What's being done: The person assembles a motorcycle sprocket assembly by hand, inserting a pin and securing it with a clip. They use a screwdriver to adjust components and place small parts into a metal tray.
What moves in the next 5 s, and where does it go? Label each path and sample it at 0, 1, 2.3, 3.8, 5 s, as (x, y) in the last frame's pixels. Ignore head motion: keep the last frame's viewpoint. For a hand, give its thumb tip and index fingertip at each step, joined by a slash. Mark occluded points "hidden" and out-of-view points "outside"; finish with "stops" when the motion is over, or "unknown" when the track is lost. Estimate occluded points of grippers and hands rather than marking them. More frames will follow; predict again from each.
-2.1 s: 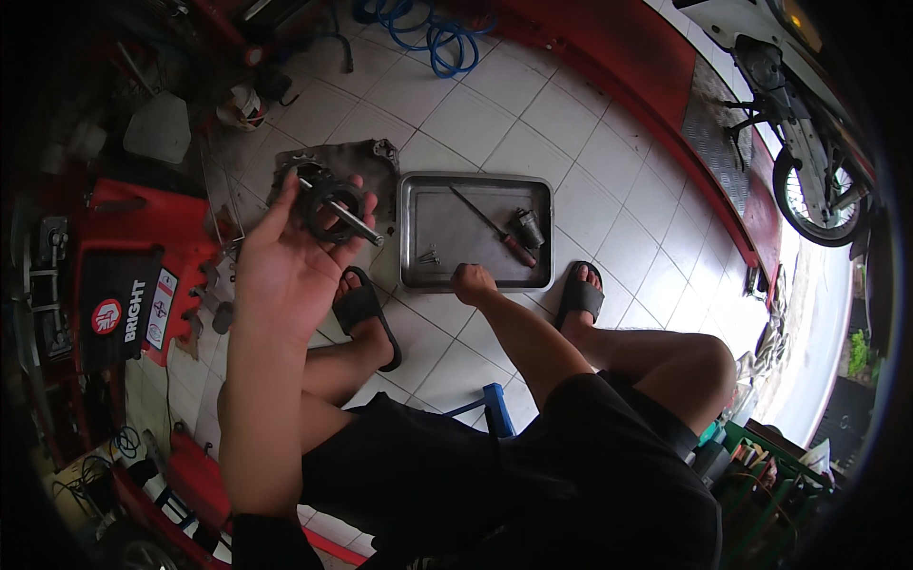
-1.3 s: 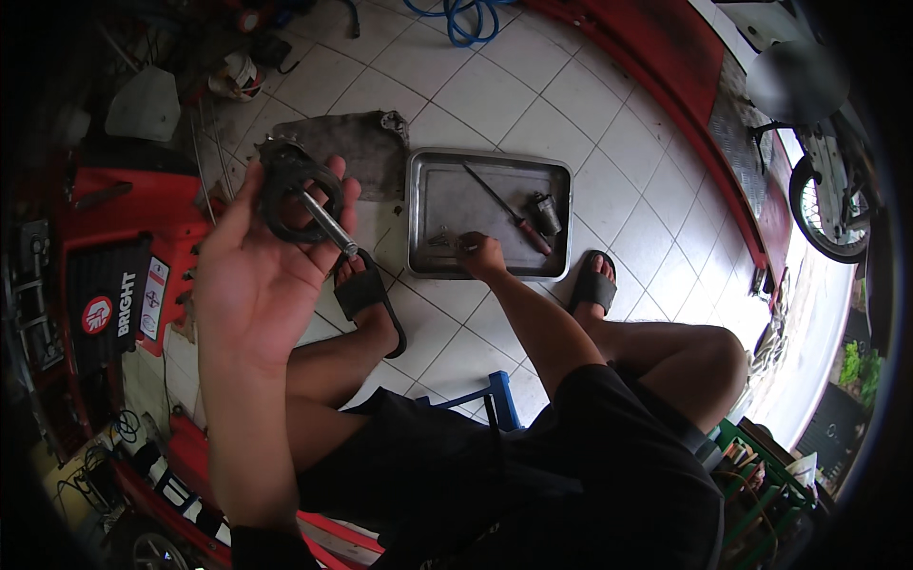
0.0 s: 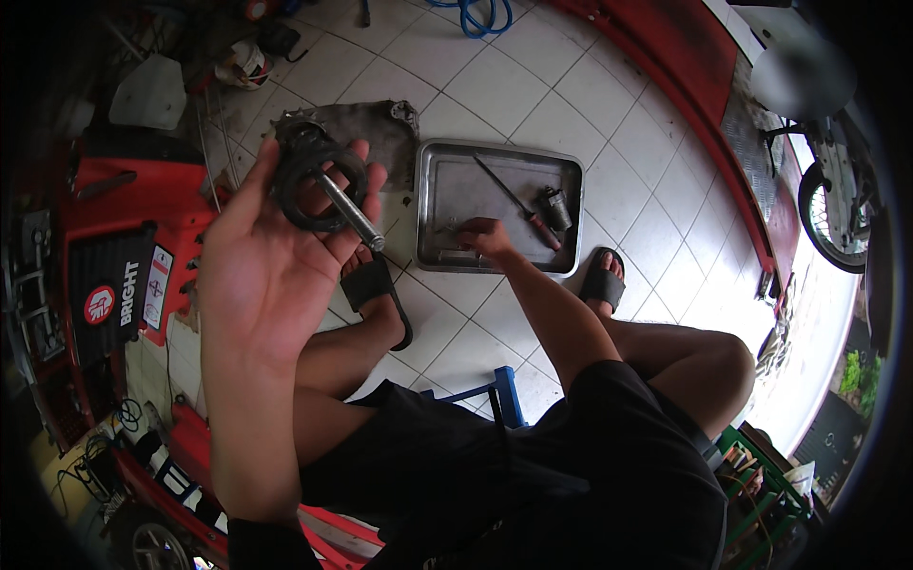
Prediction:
metal sprocket assembly with cylindrical cage and shaft: (317, 178) (321, 182) (343, 176) hidden (552, 214)
left hand: (261, 154)/(319, 135) (261, 153)/(322, 150) (289, 142)/(349, 137) (548, 151)/(555, 165) (535, 162)/(544, 188)
right hand: (460, 235)/(458, 232) (468, 253)/(467, 251) (517, 230)/(506, 228) (592, 240)/(587, 234) (622, 281)/(623, 270)

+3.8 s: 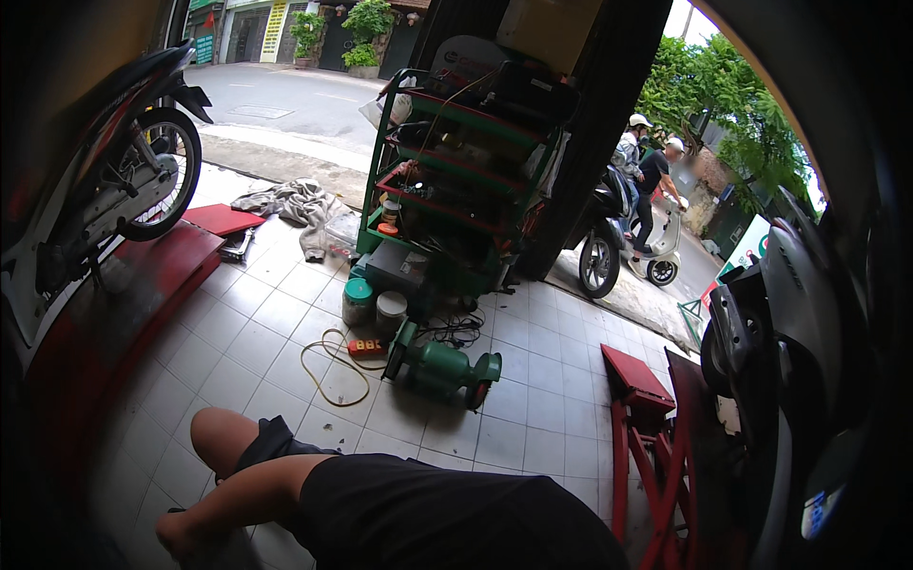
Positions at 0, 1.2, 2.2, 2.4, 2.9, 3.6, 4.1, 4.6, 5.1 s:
right hand: (181, 557)/(183, 554) (176, 560)/(175, 553) (247, 551)/(250, 555) outside outside outside outside outside outside

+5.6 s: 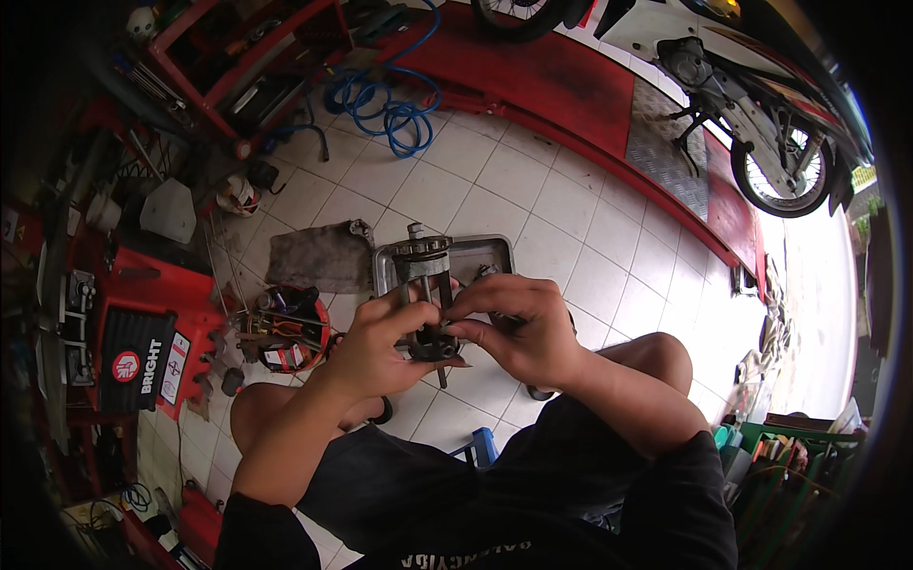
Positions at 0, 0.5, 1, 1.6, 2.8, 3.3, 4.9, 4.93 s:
metal sprocket assembly with cylindrical cage and shaft: (427, 295) (447, 309) (458, 322) (461, 328) (443, 308) (430, 295) (403, 287) (390, 282)
long steel hex bolt: hidden hidden (498, 336) (486, 343) (463, 367) hidden hidden hidden
left hand: (464, 364)/(441, 325) (480, 384)/(460, 346) (482, 394)/(464, 362) (483, 400)/(476, 364) (466, 374)/(454, 351) (458, 360)/(464, 316) (400, 360)/(423, 299) (394, 349)/(411, 287)
right hand: (456, 330)/(454, 315) (467, 344)/(459, 329) (499, 309)/(469, 302) (484, 352)/(478, 335) (477, 372)/(478, 373) (505, 293)/(493, 281) (460, 294)/(437, 302) (468, 288)/(447, 292)

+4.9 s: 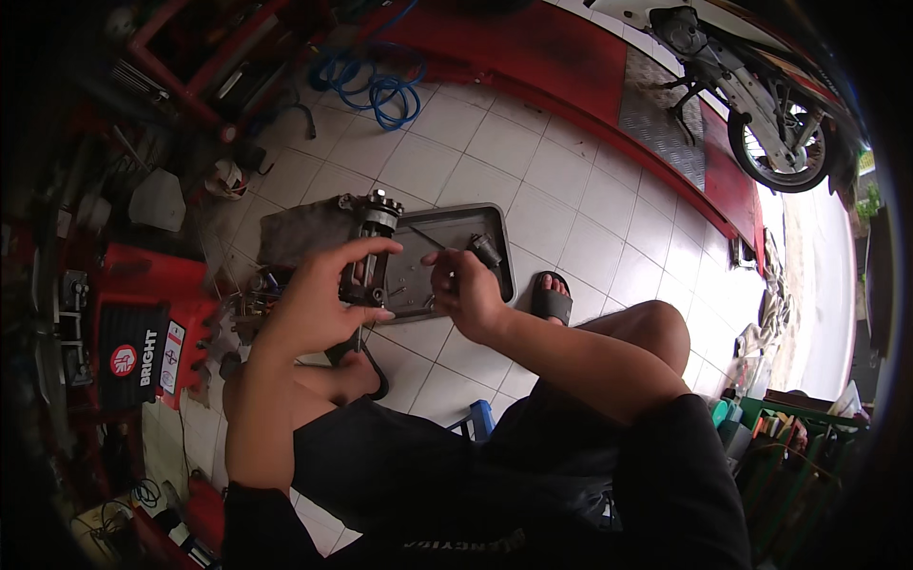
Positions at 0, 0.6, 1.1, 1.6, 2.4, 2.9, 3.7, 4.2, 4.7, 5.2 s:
metal sprocket assembly with cylindrical cage and shaft: (371, 252) (297, 239) (280, 236) (289, 232) (383, 245) (405, 273) (426, 305) (416, 306) (403, 297) (381, 271)
long steel hex bolt: hidden hidden hidden hidden hidden hidden hidden hidden (496, 332) (421, 338)
left hand: (378, 321)/(392, 256) (332, 274)/(313, 251) (314, 256)/(296, 240) (311, 260)/(302, 235) (419, 302)/(402, 265) (442, 337)/(415, 298) (410, 361)/(411, 348) (421, 359)/(423, 347) (426, 357)/(413, 339) (409, 324)/(395, 313)
right hand: (454, 256)/(432, 261) (457, 286)/(446, 277) (434, 260)/(437, 258) (414, 239)/(417, 239) (418, 269)/(410, 278) (428, 310)/(420, 313) (429, 364)/(420, 352) (439, 362)/(433, 352) (487, 304)/(454, 308) (448, 345)/(441, 331)

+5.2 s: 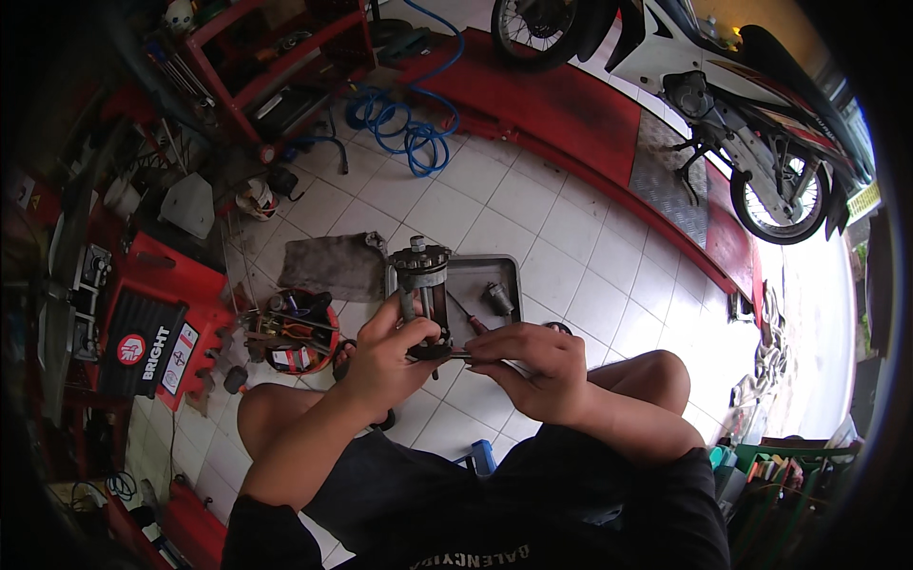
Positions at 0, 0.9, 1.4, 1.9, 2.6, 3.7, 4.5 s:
metal sprocket assembly with cylindrical cage and shaft: (424, 299) (417, 285) (419, 280) (427, 282) (416, 283) (429, 303) (427, 296)
left hand: (442, 349)/(435, 336) (436, 331)/(433, 320) (438, 328)/(429, 320) (440, 330)/(435, 321) (434, 332)/(431, 322) (459, 360)/(438, 340) (438, 347)/(438, 333)

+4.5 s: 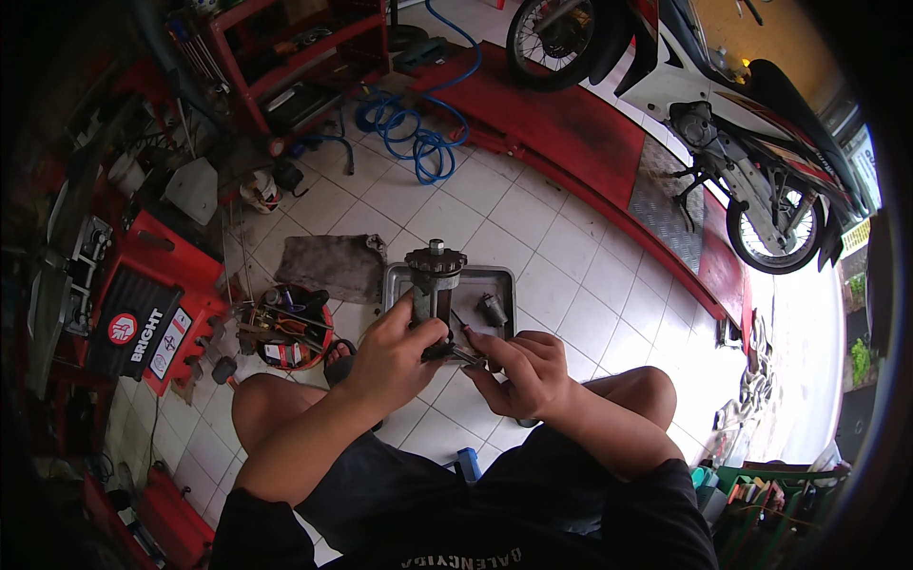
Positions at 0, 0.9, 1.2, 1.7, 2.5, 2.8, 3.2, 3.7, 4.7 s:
metal sprocket assembly with cylindrical cage and shaft: (434, 299) (438, 307) (473, 338) (462, 322) (453, 353) (454, 364) (446, 350) (457, 340) (485, 285)
long steel hex bolt: (469, 359) (470, 369) (465, 388) (466, 390) (463, 358) (465, 356) (466, 350) (458, 340) (435, 308)
left hand: (440, 349)/(443, 335) (441, 358)/(446, 342) (444, 368)/(457, 356) (439, 366)/(453, 354) (465, 394)/(460, 369) (472, 390)/(462, 380) (436, 301)/(454, 333) (412, 286)/(436, 335) (472, 294)/(482, 259)
right hand: (472, 364)/(478, 341) (464, 394)/(469, 346) (472, 409)/(473, 367) (466, 424)/(454, 363) (482, 359)/(465, 346) (465, 363)/(452, 359) (490, 355)/(467, 340) (518, 310)/(509, 290) (504, 244)/(482, 230)

